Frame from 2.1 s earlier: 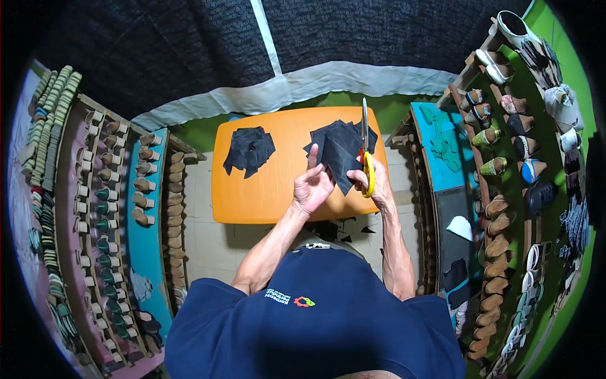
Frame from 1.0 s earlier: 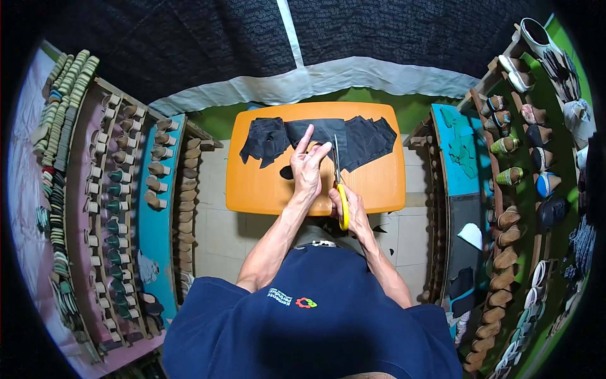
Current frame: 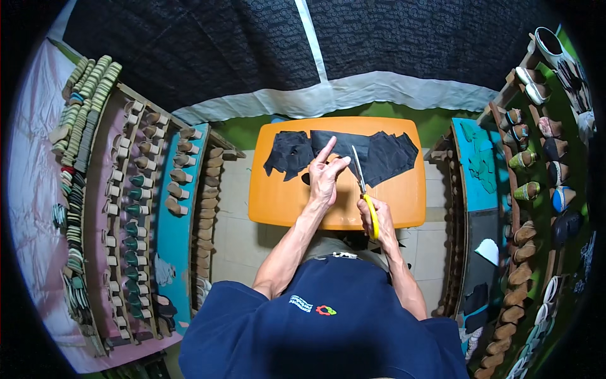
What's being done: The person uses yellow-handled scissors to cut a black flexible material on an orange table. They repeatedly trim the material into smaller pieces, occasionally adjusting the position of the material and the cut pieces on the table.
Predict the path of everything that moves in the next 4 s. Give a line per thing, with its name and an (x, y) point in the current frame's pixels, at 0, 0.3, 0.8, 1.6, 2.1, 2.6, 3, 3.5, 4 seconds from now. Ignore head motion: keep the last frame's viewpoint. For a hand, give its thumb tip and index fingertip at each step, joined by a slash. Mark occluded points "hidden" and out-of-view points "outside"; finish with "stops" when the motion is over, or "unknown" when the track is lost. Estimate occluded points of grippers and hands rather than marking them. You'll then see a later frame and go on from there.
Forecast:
yellow-handled scissors: (364, 191) (364, 193) (365, 188) (368, 188) (370, 187) (378, 187) (405, 184) (388, 188) (370, 207)
black fabric piece: (341, 151) (339, 150) (341, 151) (340, 152) (346, 155) (357, 160) (370, 197) (356, 186) (343, 160)
left hand: (347, 160)/(336, 139) (342, 157)/(333, 139) (355, 166)/(347, 146) (353, 161)/(346, 144) (360, 162)/(351, 146) (370, 170)/(359, 149) (367, 205)/(378, 179) (362, 181)/(357, 166) (353, 166)/(350, 139)
right hand: (357, 199)/(364, 214) (358, 203)/(367, 217) (360, 197)/(361, 209) (363, 194)/(367, 209) (365, 193)/(367, 209) (374, 189)/(371, 207) (379, 187)/(391, 185) (366, 196)/(376, 198) (360, 217)/(366, 222)

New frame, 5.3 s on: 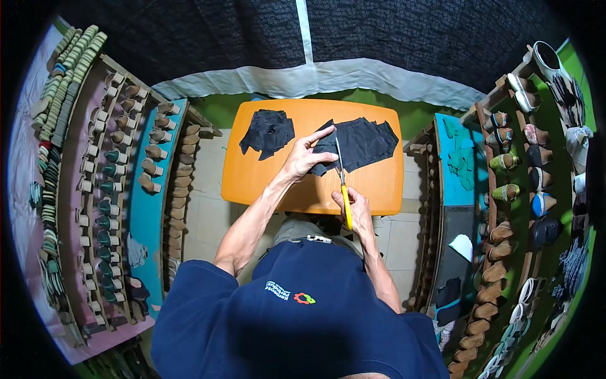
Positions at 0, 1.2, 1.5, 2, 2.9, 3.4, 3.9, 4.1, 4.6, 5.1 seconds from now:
black fabric piece: (325, 149) (325, 153) (324, 153) (328, 155) (330, 158) (314, 142) (319, 148) stops
left hand: (335, 159)/(333, 130) (331, 146)/(331, 129) (334, 153)/(334, 132) (338, 155)/(337, 133) (338, 156)/(338, 136) (319, 147)/(321, 134) (327, 155)/(328, 135) stops
right hand: (331, 193)/(341, 204) (334, 190)/(342, 202) (337, 187)/(339, 198) (338, 185)/(342, 195) (339, 181)/(346, 197) (333, 200)/(339, 211) (331, 197)/(337, 207) stops

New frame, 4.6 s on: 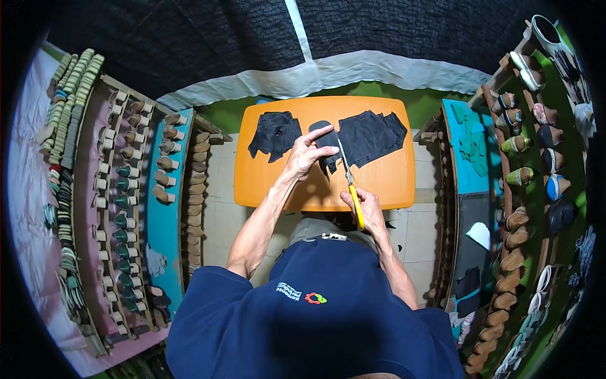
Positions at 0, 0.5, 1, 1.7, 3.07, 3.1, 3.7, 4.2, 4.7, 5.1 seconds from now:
black fabric piece: (325, 144) (325, 144) (332, 150) (325, 158) (324, 161) (324, 161) (324, 161) (328, 166) stops
left hand: (335, 151)/(333, 128) (337, 153)/(332, 130) (341, 155)/(338, 135) (329, 159)/(327, 140) (331, 162)/(328, 148) (331, 162)/(328, 148) (330, 154)/(328, 150) (335, 155)/(334, 153) stops

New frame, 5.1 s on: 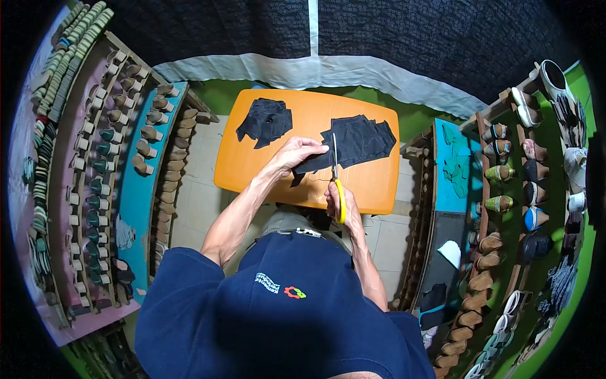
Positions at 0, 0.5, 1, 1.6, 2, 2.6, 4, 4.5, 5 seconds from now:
yellow-handled scissors: (336, 178) (337, 178) (345, 179) (338, 181) (332, 189) stops
black fabric piece: (316, 159) (312, 159) (301, 152) (290, 158) (306, 138) (316, 137) (312, 145) (309, 151) (314, 153)
left hand: (326, 149)/(324, 152) (324, 150)/(322, 152) (300, 138)/(296, 133) (285, 167)/(281, 151) (314, 152)/(314, 134) (322, 154)/(325, 129) (313, 145)/(318, 130) (309, 153)/(321, 135) (312, 156)/(322, 136)
right hand: (330, 182)/(329, 197) (332, 183)/(335, 200) (337, 185)/(341, 202) (332, 186)/(336, 204) (325, 197)/(328, 207) (322, 194)/(328, 206) (322, 194)/(329, 207) (323, 199)/(331, 212) (325, 194)/(331, 210)

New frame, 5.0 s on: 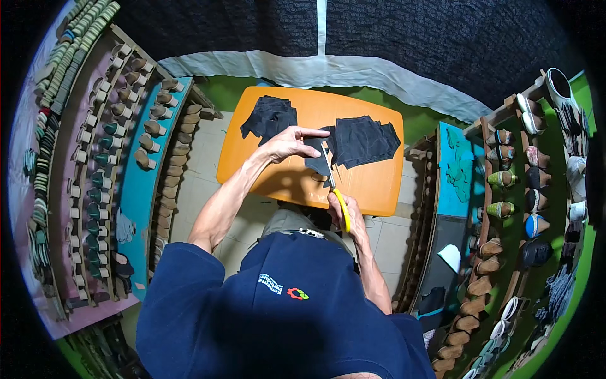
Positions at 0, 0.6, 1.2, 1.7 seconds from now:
yellow-handled scissors: (334, 189) (332, 189) (332, 190) (328, 199)
left hand: (317, 155)/(328, 135) (315, 152)/(326, 137) (314, 150)/(325, 131) (308, 143)/(321, 124)
right hand: (328, 194)/(334, 210) (328, 196)/(332, 212) (330, 197)/(329, 213) (331, 206)/(326, 222)

